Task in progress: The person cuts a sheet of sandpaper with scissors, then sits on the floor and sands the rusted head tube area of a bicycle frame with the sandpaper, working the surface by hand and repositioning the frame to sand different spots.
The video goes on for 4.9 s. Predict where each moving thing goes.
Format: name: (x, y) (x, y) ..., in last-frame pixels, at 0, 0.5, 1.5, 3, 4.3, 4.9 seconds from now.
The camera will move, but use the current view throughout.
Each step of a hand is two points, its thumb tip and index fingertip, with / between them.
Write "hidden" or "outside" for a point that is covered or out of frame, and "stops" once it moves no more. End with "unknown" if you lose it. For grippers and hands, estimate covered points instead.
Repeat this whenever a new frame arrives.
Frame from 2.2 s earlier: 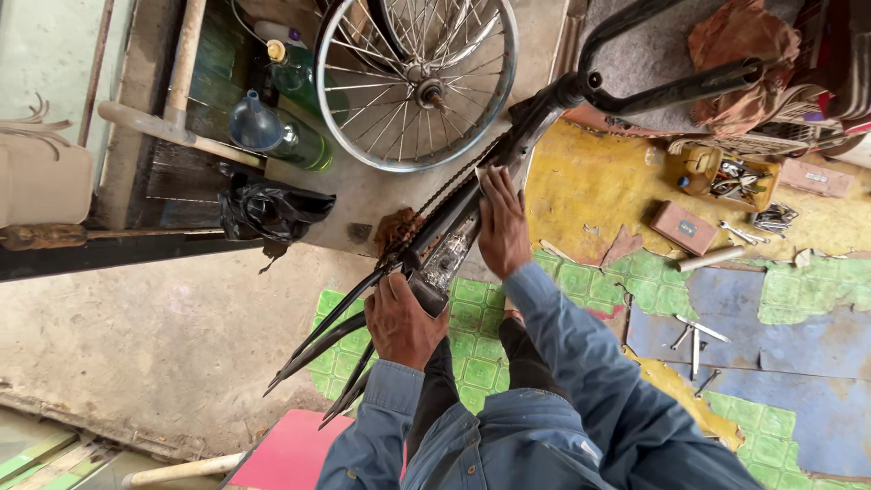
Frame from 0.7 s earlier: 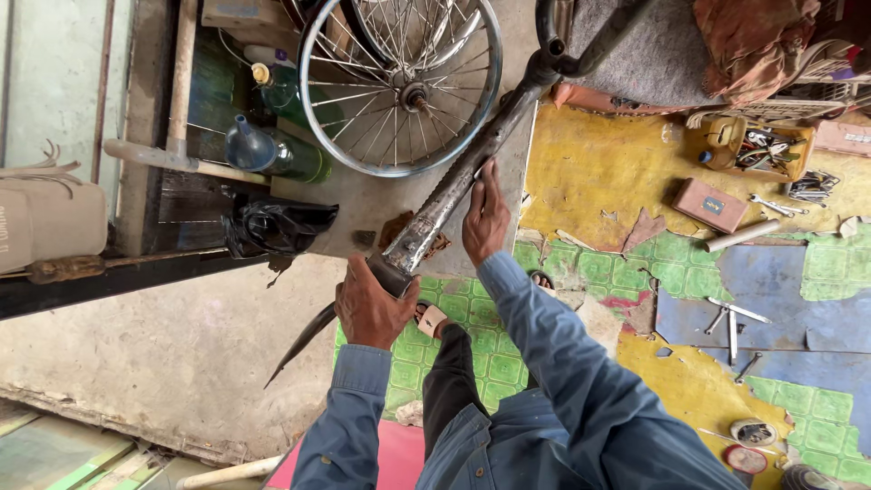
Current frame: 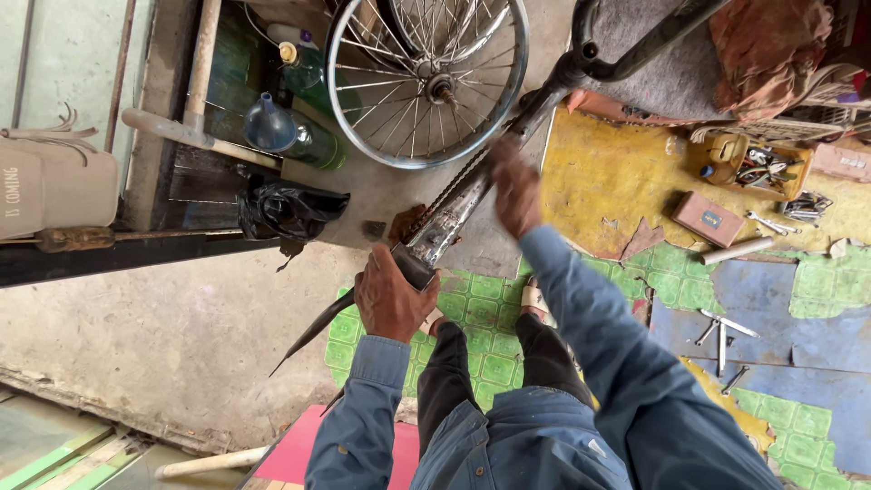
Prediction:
black bicycle frame: (470, 191) (463, 189) (471, 169) (473, 173) (471, 194) (478, 187)
small sandpaper piece: hidden hidden (416, 203) (547, 98) hidden (487, 225)
left hand: (436, 275)/(386, 249) (425, 269)/(376, 241) (413, 259)/(357, 229) (422, 269)/(370, 242) (444, 300)/(408, 265) (450, 302)/(419, 270)
right hand: (493, 156)/(483, 136) (480, 170)/(463, 149) (451, 211)/(424, 185) (535, 111)/(547, 93) (508, 159)/(505, 155) (493, 246)/(460, 239)

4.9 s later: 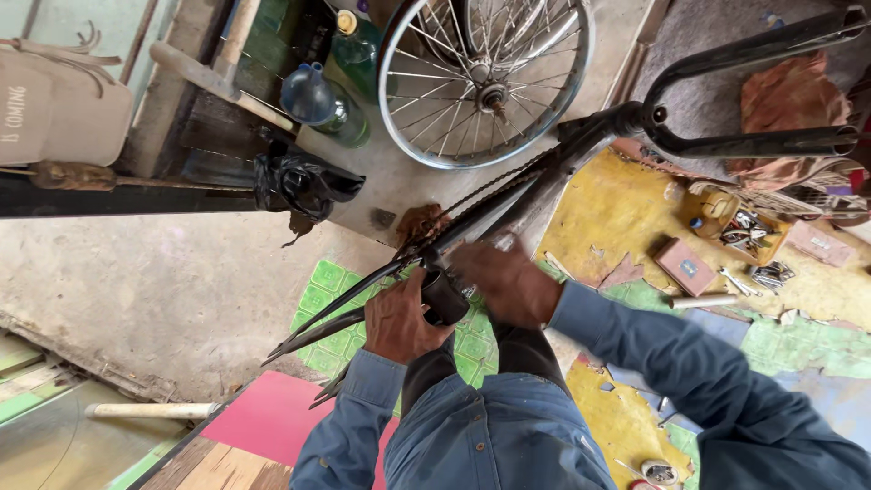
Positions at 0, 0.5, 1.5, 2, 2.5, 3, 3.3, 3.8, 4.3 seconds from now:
small sandpaper piece: (501, 242) (503, 245) (508, 182) (454, 227) (528, 167) (438, 235) (428, 246) (426, 237) (430, 254)
left hand: (453, 315)/(428, 276) (453, 315)/(427, 275) (445, 306)/(450, 252) (439, 300)/(437, 252) (437, 297)/(435, 242) (443, 289)/(408, 221) (438, 281)/(414, 232) (433, 275)/(407, 233) (437, 285)/(413, 236)
right hand: (502, 264)/(471, 250) (492, 276)/(467, 259) (511, 217)/(497, 193) (485, 258)/(468, 223) (512, 207)/(503, 180) (453, 273)/(438, 246) (438, 280)/(431, 248) (435, 275)/(430, 241) (440, 271)/(431, 243)

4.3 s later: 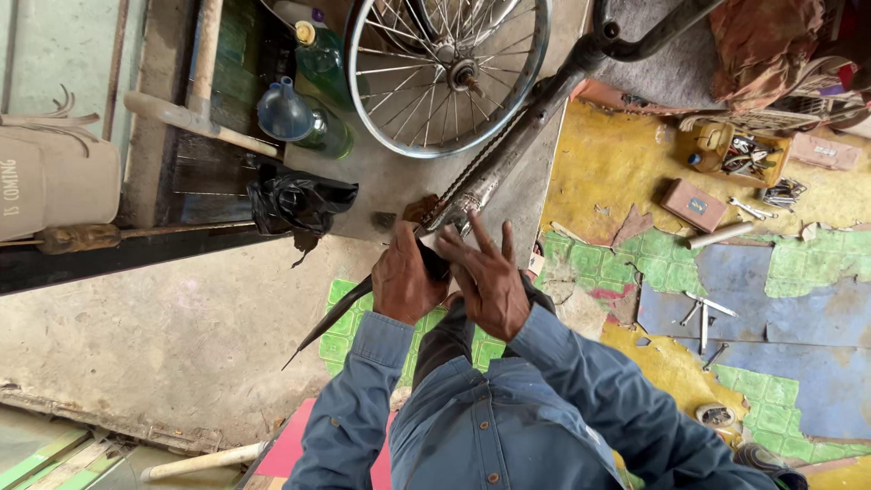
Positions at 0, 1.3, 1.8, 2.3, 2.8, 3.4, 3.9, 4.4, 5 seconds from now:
black bicycle frame: (490, 174) (488, 176) (482, 177) (492, 174) (477, 203) (478, 192) (483, 182) (506, 155) (493, 158)
small sandpaper piece: (434, 241) (432, 238) hidden hidden hidden (490, 171) (474, 177) (457, 184) (533, 89)
left hand: (448, 271)/(413, 227) (447, 264)/(413, 226) (447, 263)/(404, 220) (462, 276)/(419, 233) (470, 278)/(432, 242) (455, 270)/(424, 222) (448, 268)/(415, 223) (447, 261)/(408, 220) (435, 252)/(410, 219)
right hand: (448, 255)/(433, 229) (447, 253)/(432, 225) (496, 259)/(479, 252) (471, 225)/(447, 213) (495, 213)/(473, 203) (505, 194)/(491, 173) (506, 180)/(483, 153) (492, 202)/(462, 181) (542, 105)/(533, 76)

